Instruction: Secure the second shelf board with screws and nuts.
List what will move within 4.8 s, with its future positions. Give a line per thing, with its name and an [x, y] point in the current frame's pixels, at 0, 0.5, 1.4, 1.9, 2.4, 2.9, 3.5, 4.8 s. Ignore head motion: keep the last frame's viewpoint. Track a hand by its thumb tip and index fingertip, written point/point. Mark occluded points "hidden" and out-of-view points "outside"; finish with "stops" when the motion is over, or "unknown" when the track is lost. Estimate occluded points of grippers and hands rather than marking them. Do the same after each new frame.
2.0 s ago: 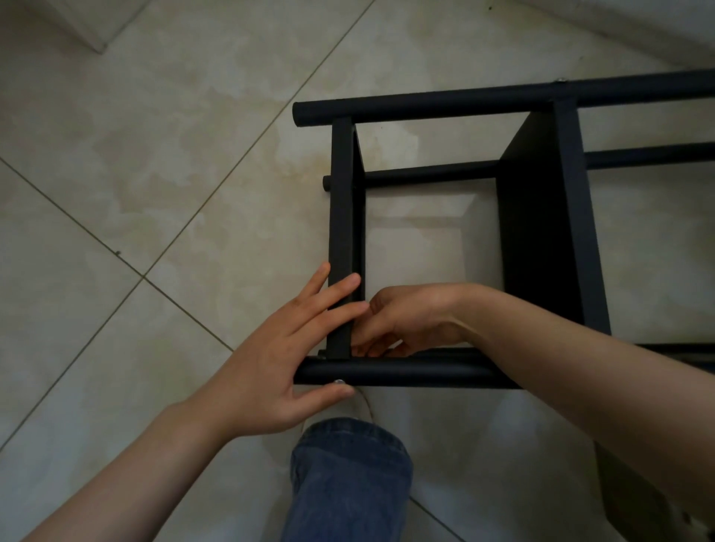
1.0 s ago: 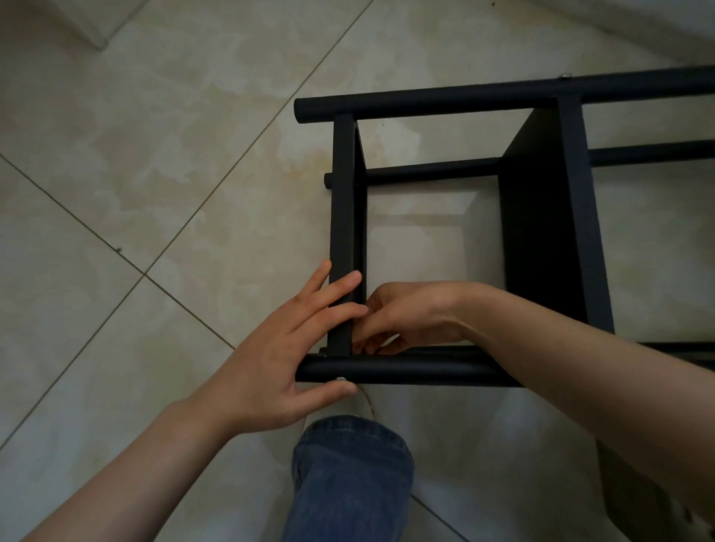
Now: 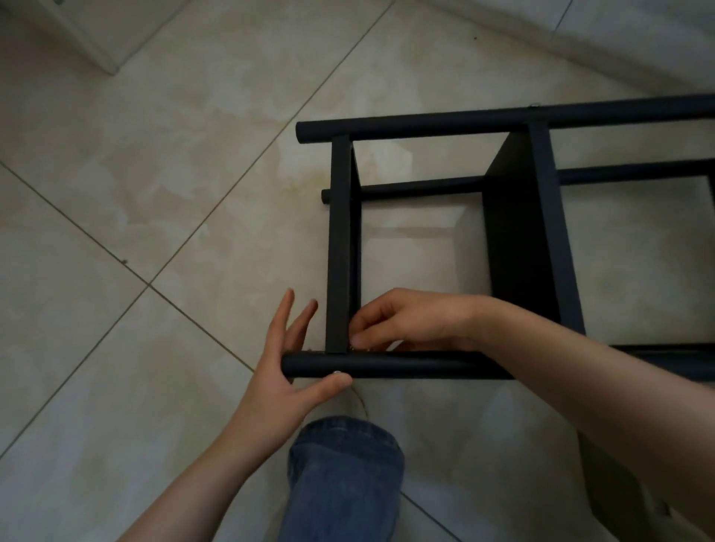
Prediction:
black three-tier shelf rack: [525, 246] [552, 238] outside hidden hidden hidden hidden hidden
left hand: [349, 380]/[300, 291] [350, 340]/[336, 298] outside unknown
right hand: [347, 341]/[344, 350] [407, 351]/[380, 329] [578, 151]/[538, 82] unknown

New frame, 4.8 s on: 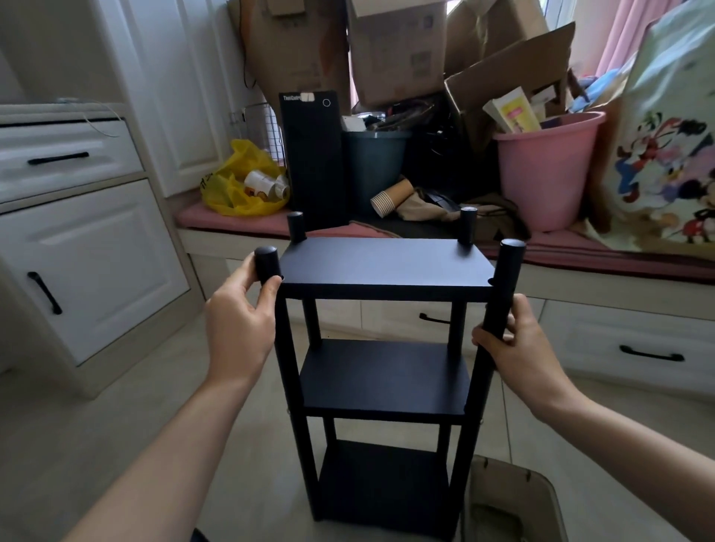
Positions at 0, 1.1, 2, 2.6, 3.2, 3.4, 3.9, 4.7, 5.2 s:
black three-tier shelf rack: [383, 378] [365, 386] [382, 389] [378, 401] [373, 378] [375, 373] [368, 379] [374, 390] [380, 390]
left hand: [274, 278]/[259, 249] [423, 327]/[423, 328] [429, 321]/[449, 322] [420, 333]/[433, 338] [334, 280]/[357, 295] [318, 278]/[337, 296] [267, 298]/[272, 283] [412, 331]/[412, 320] [413, 330]/[413, 318]
right hand: [474, 329]/[482, 306] [426, 374]/[434, 341] [445, 356]/[456, 351] [469, 317]/[460, 284] [447, 319]/[450, 295] [436, 321]/[441, 298] [409, 337]/[425, 318] [411, 351]/[425, 330] [422, 353]/[431, 331]

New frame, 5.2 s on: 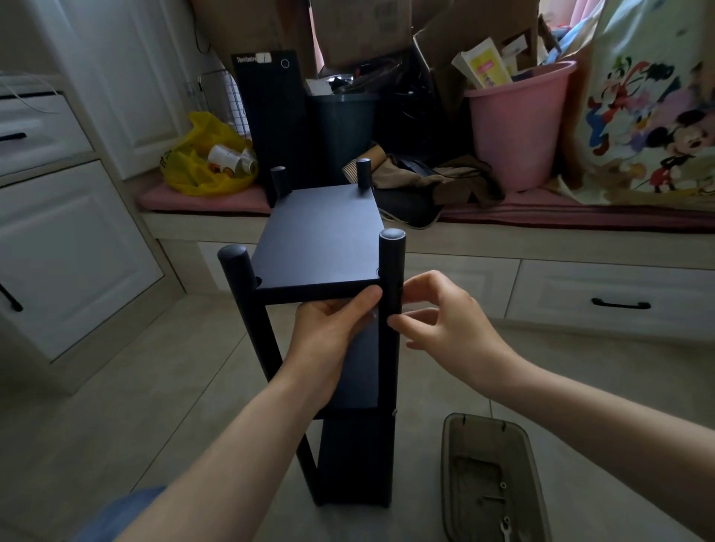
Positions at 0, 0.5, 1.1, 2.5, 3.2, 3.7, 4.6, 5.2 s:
translucent brown plastic bin: [492, 483] [492, 483] [486, 487] [434, 495] stops
silver screw: hidden hidden hidden hidden hidden [402, 386] [408, 288] [402, 291]
right hand: [388, 318]/[396, 295] [454, 396]/[452, 394] [429, 512]/[448, 499] [448, 522]/[443, 517] [408, 463]/[413, 473] [412, 382]/[414, 376] [416, 291]/[425, 294] [400, 308]/[414, 298]

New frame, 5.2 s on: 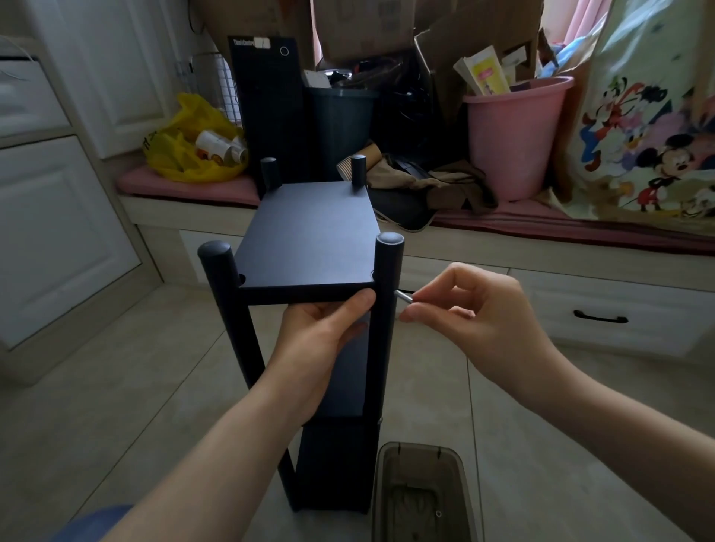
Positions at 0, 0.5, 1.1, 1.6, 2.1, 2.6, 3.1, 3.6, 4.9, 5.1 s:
right hand: [401, 314]/[417, 305] [396, 306]/[408, 300] [390, 305]/[400, 298] [390, 301]/[399, 297] [385, 299]/[402, 294] [390, 305]/[396, 295] stops

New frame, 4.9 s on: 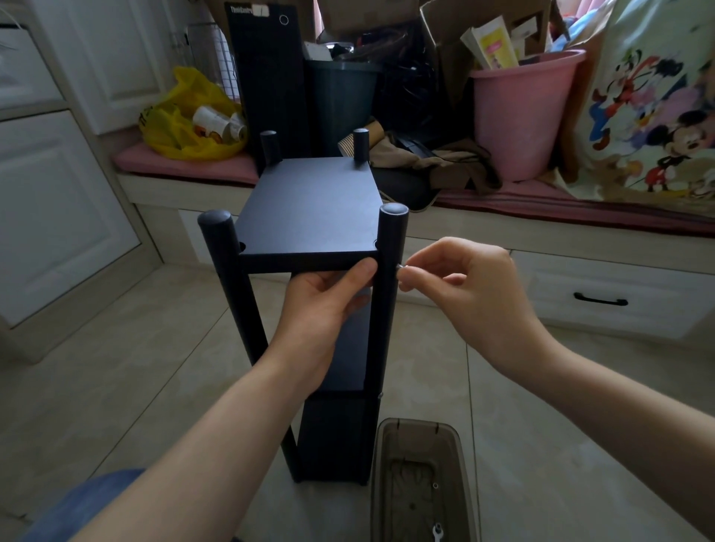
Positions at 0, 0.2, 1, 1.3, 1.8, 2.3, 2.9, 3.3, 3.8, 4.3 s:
black three-tier shelf rack: [335, 338] [335, 338] [341, 337] [341, 336] [339, 337] [337, 339] [334, 337] [339, 333] [364, 318] [368, 314]
left hand: [369, 267]/[376, 257] [370, 268]/[376, 256] [376, 272]/[378, 258] [375, 270]/[379, 256] [375, 269]/[374, 253] [378, 274]/[370, 257] [395, 275]/[381, 262] [396, 272]/[383, 265] [405, 272]/[394, 260] [403, 276]/[395, 268]
right hand: [398, 271]/[404, 271] [398, 274]/[403, 270] [404, 274]/[408, 265] [403, 268]/[406, 267] [394, 268]/[403, 269] [396, 267]/[395, 246] [408, 267]/[397, 268] [416, 417]/[412, 412] [420, 478]/[418, 475] [426, 483]/[425, 474]

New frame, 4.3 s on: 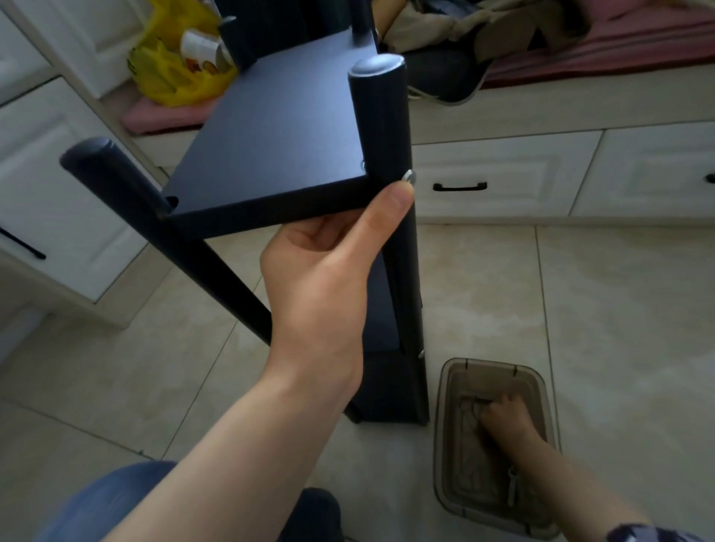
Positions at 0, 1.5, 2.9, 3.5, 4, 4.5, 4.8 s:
black three-tier shelf rack: [357, 274] [312, 300] [222, 303] [179, 317] [265, 305] [302, 320] [305, 325]
silver screw: [408, 177] [413, 176] [240, 171] hidden hidden hidden hidden
small metal nut: hidden hidden [140, 157] [200, 295] [212, 322] [275, 365] [282, 377]
left hand: [404, 202]/[397, 190] [406, 179]/[390, 164] [205, 150]/[215, 100] [33, 250]/[58, 214] [174, 349]/[168, 323] [242, 396]/[230, 376] [247, 411]/[238, 389]
right hand: [494, 422]/[494, 412] [399, 101]/[375, 126] [265, 158]/[257, 182] [136, 257]/[139, 263] [220, 323]/[219, 321] [269, 367]/[268, 364] [274, 379]/[272, 377]

